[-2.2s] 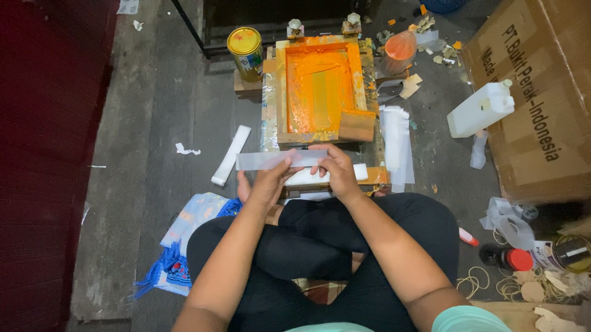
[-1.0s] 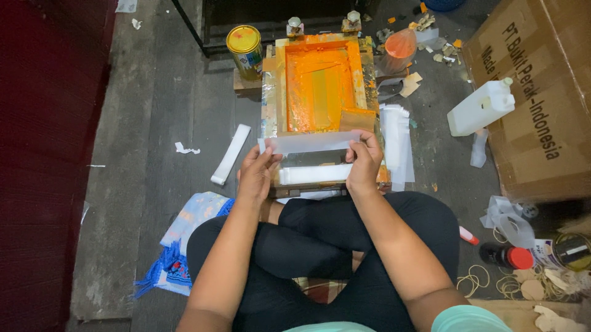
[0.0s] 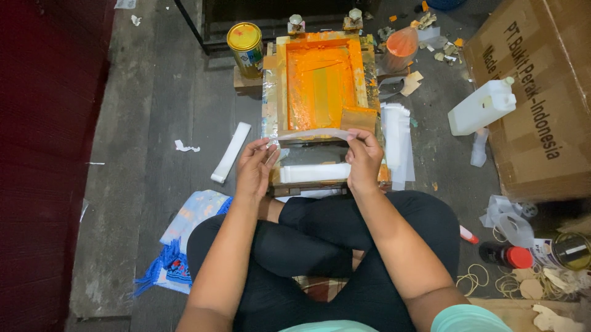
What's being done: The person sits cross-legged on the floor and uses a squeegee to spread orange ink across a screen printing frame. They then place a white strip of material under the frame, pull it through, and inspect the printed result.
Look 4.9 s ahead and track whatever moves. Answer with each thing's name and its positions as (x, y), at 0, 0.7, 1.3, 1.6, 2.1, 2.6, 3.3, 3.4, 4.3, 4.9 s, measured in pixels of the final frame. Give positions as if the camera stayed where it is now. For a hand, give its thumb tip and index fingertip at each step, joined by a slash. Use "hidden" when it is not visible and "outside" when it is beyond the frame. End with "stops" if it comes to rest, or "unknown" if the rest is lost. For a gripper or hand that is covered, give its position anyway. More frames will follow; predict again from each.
translucent white strip: (311, 134) (309, 144) (314, 143) (321, 149) (333, 161) (339, 164) (330, 158) (328, 158) (300, 148) (292, 146)
left hand: (265, 147)/(263, 143) (258, 154)/(264, 144) (275, 156)/(267, 140) (282, 158)/(274, 143) (298, 166)/(291, 151) (304, 170)/(296, 158) (288, 162)/(284, 152) (288, 161)/(282, 150) (260, 152)/(252, 151) (252, 151)/(240, 150)
right hand: (350, 138)/(350, 132) (351, 138)/(353, 133) (335, 142)/(337, 133) (317, 154)/(316, 156) (301, 162)/(298, 154) (302, 163)/(297, 154) (313, 155)/(309, 146) (313, 154)/(309, 146) (334, 144)/(331, 135) (339, 141)/(336, 132)

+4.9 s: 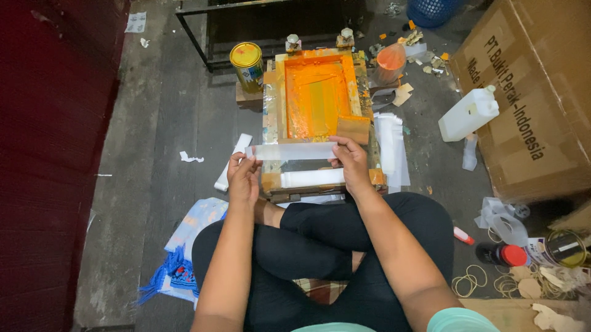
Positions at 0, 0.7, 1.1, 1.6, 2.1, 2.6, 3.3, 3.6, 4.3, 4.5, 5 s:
translucent white strip: (292, 151) (294, 151) (288, 152) (277, 164) (280, 169) (275, 166) (300, 148) (318, 136) (313, 153) (316, 162) (311, 159)
wooden squeegee: (353, 130) (353, 130) (353, 130) (353, 130) (353, 130) (353, 130) (353, 130) (353, 130) (346, 129) (346, 129) (355, 86)
wooden screen printing frame with orange ink: (318, 98) (318, 98) (318, 98) (318, 98) (318, 98) (318, 98) (318, 98) (318, 98) (318, 98) (317, 97) (316, 75)
left hand: (254, 156)/(243, 156) (256, 157)/(244, 153) (268, 160)/(263, 143) (288, 165)/(284, 148) (302, 171)/(301, 155) (292, 166)/(293, 155) (272, 155)/(273, 150) (302, 174)/(300, 163) (313, 178)/(310, 167) (312, 184)/(310, 170) (308, 171)/(308, 160)
right hand: (335, 146)/(332, 137) (333, 148)/(330, 139) (327, 150)/(325, 142) (315, 160)/(312, 152) (303, 170)/(300, 162) (313, 164)/(310, 158) (337, 133)/(337, 129) (322, 105)/(325, 100) (341, 148)/(339, 116) (342, 145)/(339, 118) (340, 109)/(346, 88)

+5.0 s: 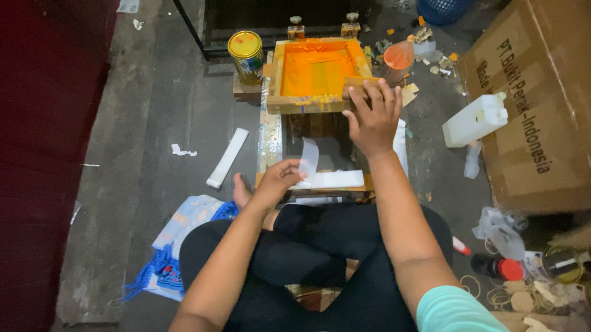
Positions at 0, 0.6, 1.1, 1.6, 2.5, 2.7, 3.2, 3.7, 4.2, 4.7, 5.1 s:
translucent white strip: (308, 162) (313, 129) (316, 123) (317, 121) hidden hidden hidden hidden hidden hidden hidden
wooden squeegee: (360, 89) (364, 77) (364, 79) (363, 82) (351, 129) (352, 132) (353, 137) (325, 99) (324, 129) (327, 123) (321, 108)
wooden screen printing frame with orange ink: (319, 74) (319, 67) (320, 68) (319, 70) (321, 94) stops
left hand: (305, 175)/(305, 163) (321, 166)/(317, 156) (332, 167)/(321, 149) (334, 164)/(323, 144) (294, 168)/(286, 140) (288, 168)/(283, 145) (290, 170)/(282, 146) (291, 152)/(284, 130) (294, 162)/(285, 142) (288, 163)/(280, 143) (291, 150)/(283, 133)
right hand: (343, 111)/(351, 90) (343, 100)/(351, 79) (343, 103)/(350, 82) (342, 107)/(350, 86) (341, 146)/(342, 114) (339, 150)/(342, 117) (353, 145)/(349, 135) (329, 108)/(320, 98) (328, 134)/(319, 123) (332, 126)/(323, 119) (326, 119)/(317, 104)

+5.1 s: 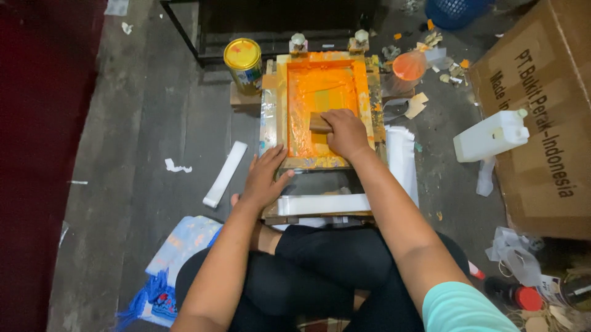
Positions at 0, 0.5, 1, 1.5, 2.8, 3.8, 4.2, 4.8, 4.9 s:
wooden squeegee: (327, 123) (330, 151) (331, 134) (326, 132) (327, 133) (328, 120) (328, 142) (329, 129) (328, 124)
left hand: (295, 170)/(287, 150) (294, 187)/(285, 166) (296, 176)/(287, 155) (295, 177)/(287, 154) (295, 179)/(286, 155) (299, 174)/(290, 153) (298, 187)/(287, 164) (298, 181)/(287, 159) (300, 179)/(289, 155)
right hand: (332, 133)/(322, 117) (338, 160)/(328, 148) (341, 136)/(330, 135) (331, 141)/(321, 128) (329, 141)/(320, 126) (332, 128)/(327, 111) (333, 149)/(324, 135) (337, 132)/(330, 130) (336, 128)/(327, 121)

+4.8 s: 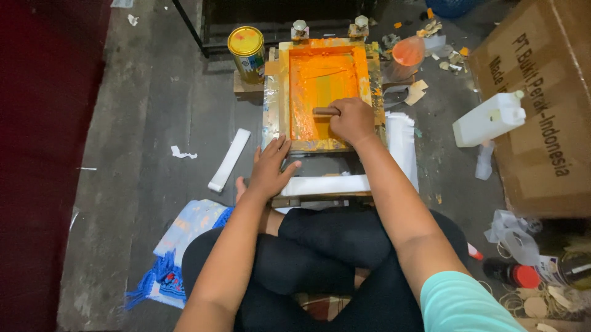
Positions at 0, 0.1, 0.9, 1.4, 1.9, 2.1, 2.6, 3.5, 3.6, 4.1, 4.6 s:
wooden squeegee: (331, 112) (329, 108) (332, 134) (331, 102) (329, 126) (331, 137) (329, 109) (334, 127) (333, 123) (327, 107) (330, 136)
left hand: (301, 161)/(290, 141) (303, 159)/(292, 137) (300, 174)/(288, 151) (304, 156)/(292, 135) (302, 167)/(289, 146) (300, 173)/(288, 152) (303, 161)/(292, 138) (300, 172)/(289, 152) (300, 170)/(289, 149) (302, 157)/(291, 136) (298, 172)/(286, 151)
right hand: (338, 115)/(331, 114) (337, 111)/(329, 104) (332, 141)/(325, 133) (333, 111)/(327, 96) (329, 135)/(322, 122) (332, 142)/(325, 136) (332, 118)/(322, 107) (337, 130)/(331, 130) (339, 127)/(329, 124) (333, 115)/(326, 99) (336, 142)/(328, 137)

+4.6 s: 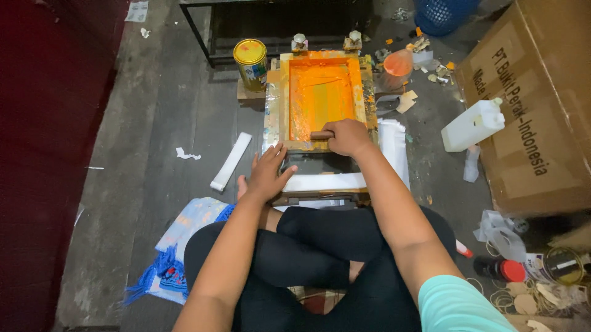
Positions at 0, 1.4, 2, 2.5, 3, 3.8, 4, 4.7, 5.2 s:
translucent white strip: hidden hidden hidden hidden hidden (322, 135) (322, 135) (326, 135) (314, 144)
wooden squeegee: (327, 135) (332, 130) (364, 132) (357, 136) (356, 137) (370, 104) (370, 99) (370, 100) (368, 107)
wooden screen printing frame with orange ink: (322, 101) (322, 101) (322, 101) (322, 101) (323, 101) (326, 86) stops
left hand: (298, 167)/(286, 149) (299, 167)/(289, 149) (299, 160)/(286, 144) (296, 152)/(285, 140) (295, 154)/(283, 140) (318, 173)/(315, 157) (330, 177)/(323, 158) (332, 171)/(323, 159) (295, 164)/(301, 155)
right hand: (333, 140)/(325, 136) (337, 137)/(328, 128) (372, 143)/(359, 124) (350, 156)/(352, 126) (348, 151)/(344, 125) (350, 124)/(352, 110) (351, 121)/(351, 107) (352, 122)/(349, 108) (349, 129)/(349, 115)

